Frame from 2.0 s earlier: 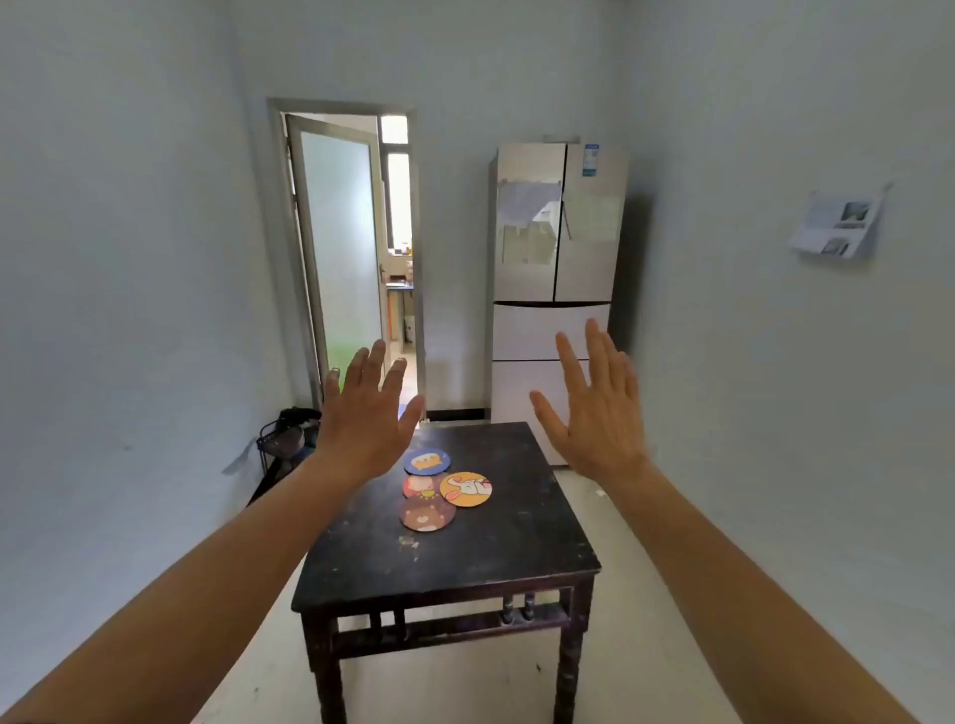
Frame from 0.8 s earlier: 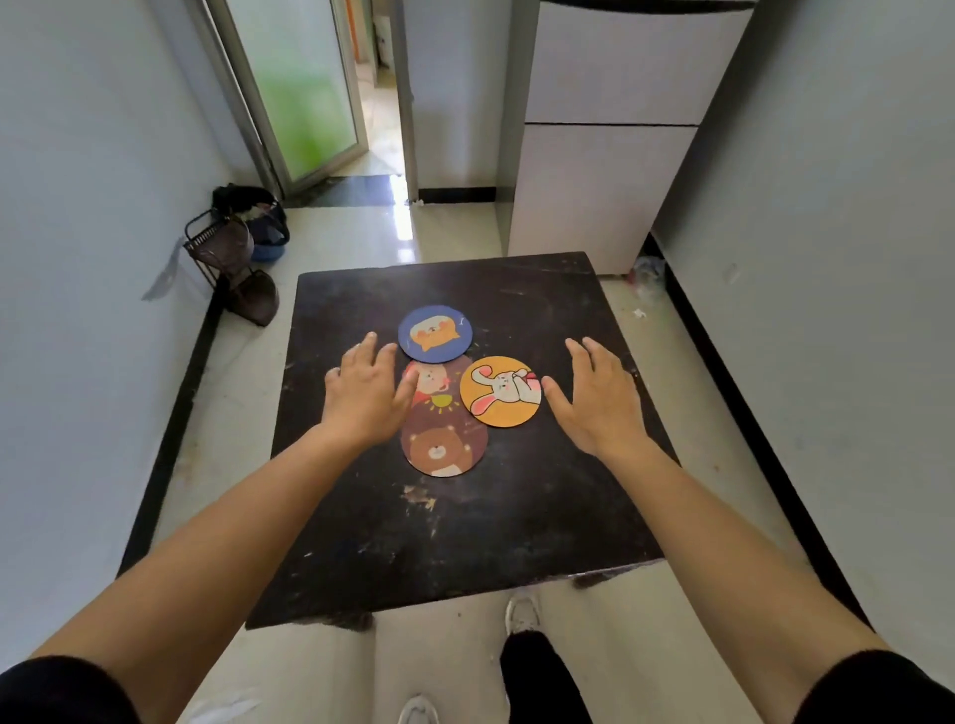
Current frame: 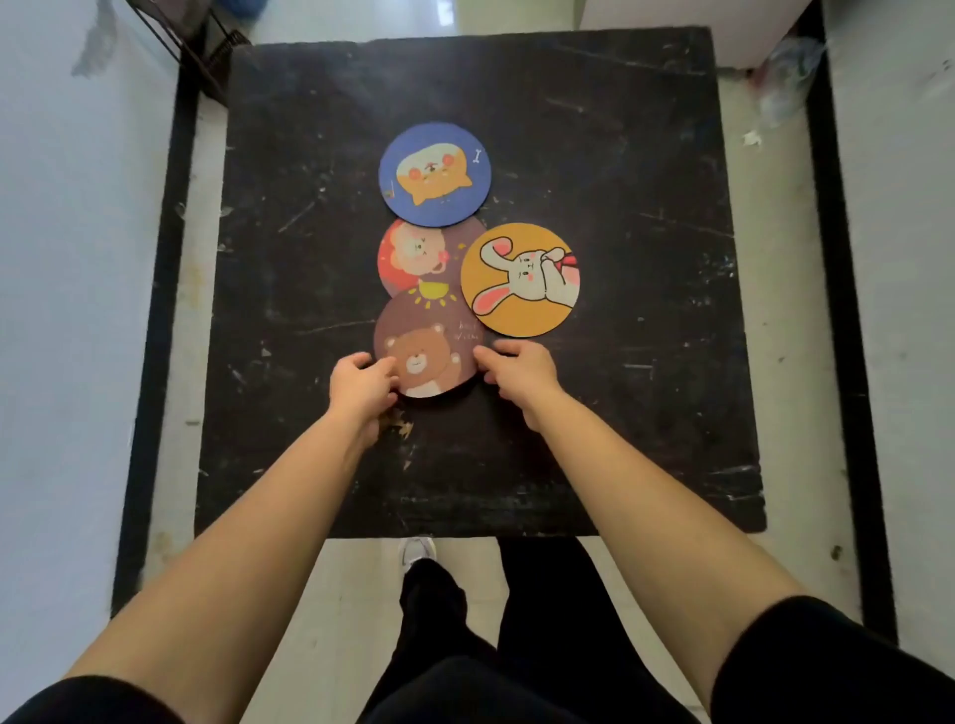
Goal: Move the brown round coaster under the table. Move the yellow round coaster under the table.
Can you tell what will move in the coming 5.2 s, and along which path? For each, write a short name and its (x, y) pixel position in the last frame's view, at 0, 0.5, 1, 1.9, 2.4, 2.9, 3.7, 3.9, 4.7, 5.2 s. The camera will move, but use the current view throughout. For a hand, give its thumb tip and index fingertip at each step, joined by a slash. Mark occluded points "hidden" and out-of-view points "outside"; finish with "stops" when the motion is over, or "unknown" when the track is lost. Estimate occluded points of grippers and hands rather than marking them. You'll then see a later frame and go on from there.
brown round bear coaster: (427, 342) (426, 357) (457, 431) (463, 462) (461, 463) (465, 456) stops
left hand: (392, 359)/(369, 357) (384, 401)/(382, 394) (404, 433)/(410, 435) (410, 484)/(415, 488) (404, 483)/(407, 485) (328, 298)/(219, 132) outside outside outside (806, 27)/(710, 54)
right hand: (478, 348)/(491, 344) (473, 343)/(511, 341) (499, 441)/(499, 439) (522, 463)/(525, 450) (515, 461)/(537, 430) (664, 340)/(814, 210) outside outside outside outside

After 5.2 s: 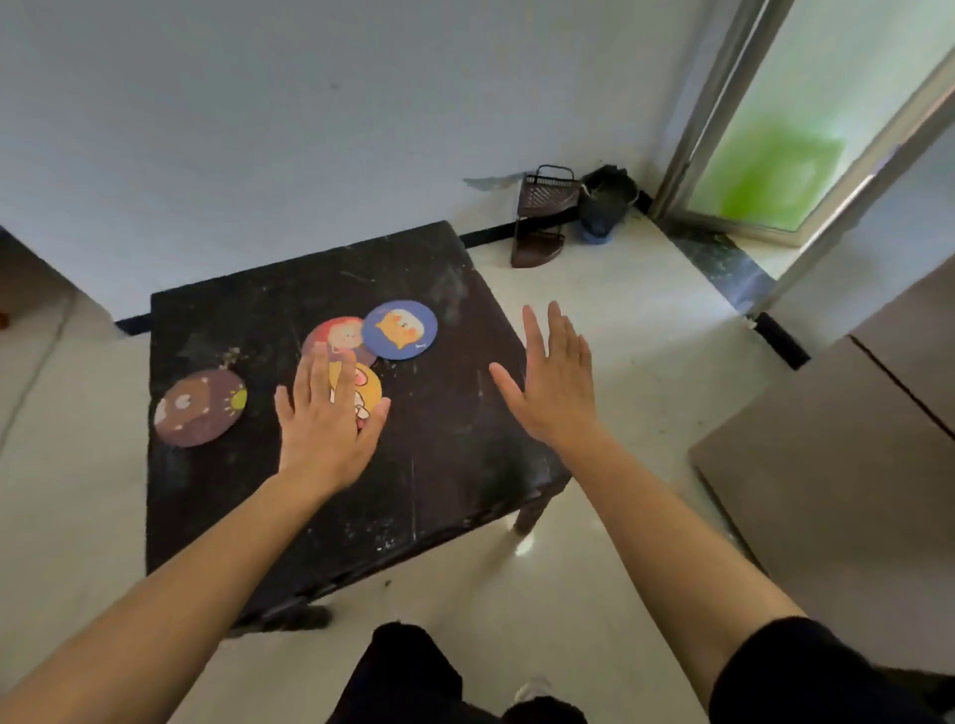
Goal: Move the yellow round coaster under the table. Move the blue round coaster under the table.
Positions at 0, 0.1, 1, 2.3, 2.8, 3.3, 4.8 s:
yellow round rabbit coaster: (355, 393) (355, 393) (334, 411) (370, 505) stops
left hand: (380, 401)/(344, 358) (348, 409)/(306, 376) (294, 420)/(293, 420) (318, 525)/(319, 528) (289, 351)/(272, 334) (438, 140)/(400, 83) (381, 145)/(331, 140)
right hand: (495, 363)/(531, 310) (462, 365)/(489, 316) (366, 392)/(366, 390) (409, 483)/(417, 481) (419, 323)/(436, 307) (542, 141)/(578, 75) (400, 113)/(377, 74)

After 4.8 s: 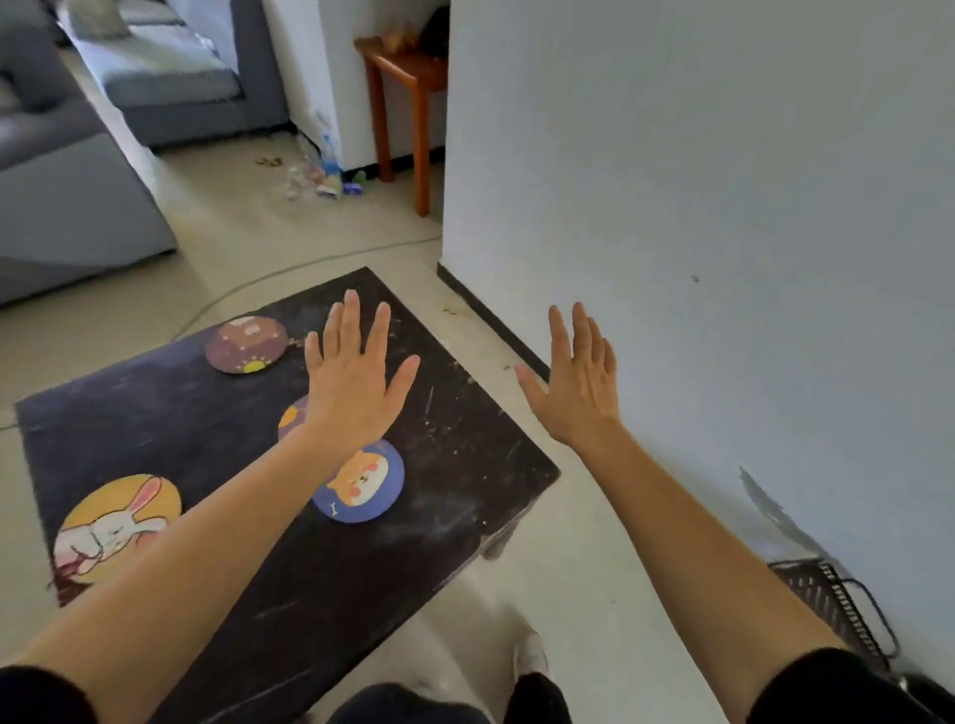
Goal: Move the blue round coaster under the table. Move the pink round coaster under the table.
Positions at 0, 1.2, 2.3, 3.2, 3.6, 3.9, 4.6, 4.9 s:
blue round dog coaster: (360, 479) (364, 497) (370, 567) stops
left hand: (409, 360)/(379, 309) (334, 525)/(331, 518) (331, 610)/(313, 607) (340, 297)/(287, 265) (472, 277)/(431, 256) (494, 259)/(451, 245) (343, 253)/(298, 263) (296, 325)/(258, 358)
right hand: (518, 359)/(556, 308) (392, 467)/(398, 453) (415, 533)/(413, 529) (417, 277)/(430, 225) (521, 252)/(524, 214) (534, 222)/(530, 187) (363, 212)/(341, 183) (283, 273)/(245, 257)

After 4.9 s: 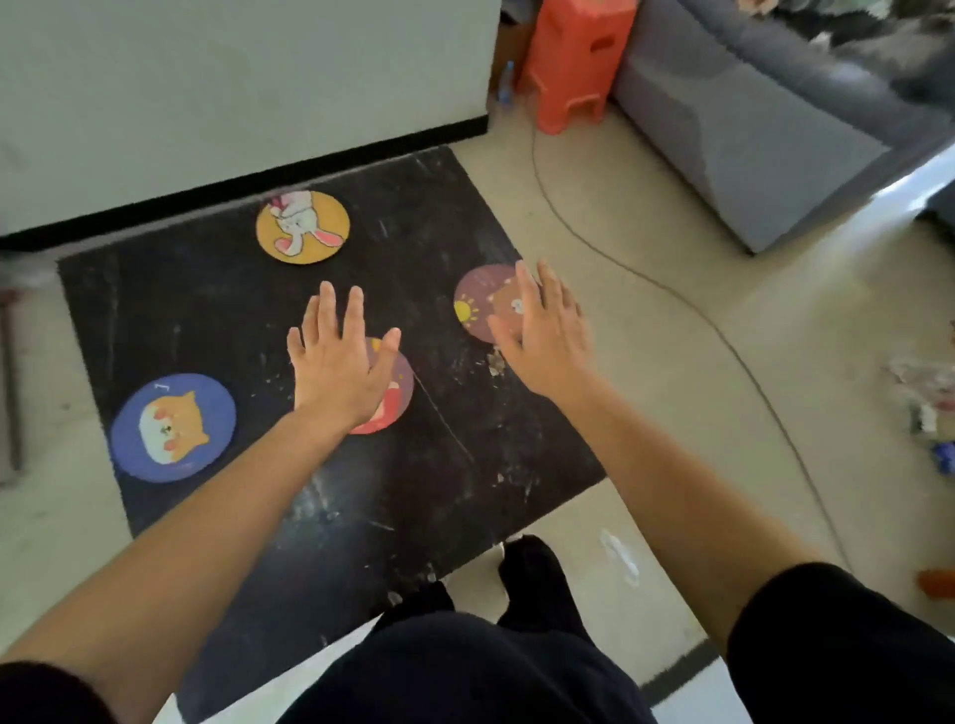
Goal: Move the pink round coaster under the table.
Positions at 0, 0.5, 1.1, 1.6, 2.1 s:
pink round coaster with bear and balloon: (382, 391) (382, 391) (364, 414) (410, 494) (422, 514)
left hand: (391, 332)/(350, 292) (303, 397)/(294, 412) (325, 440)/(323, 443) (366, 517)/(363, 526) (379, 550)/(378, 542)
right hand: (495, 312)/(526, 265) (401, 349)/(406, 313) (403, 381)/(405, 378) (450, 461)/(450, 462) (476, 499)/(466, 478)

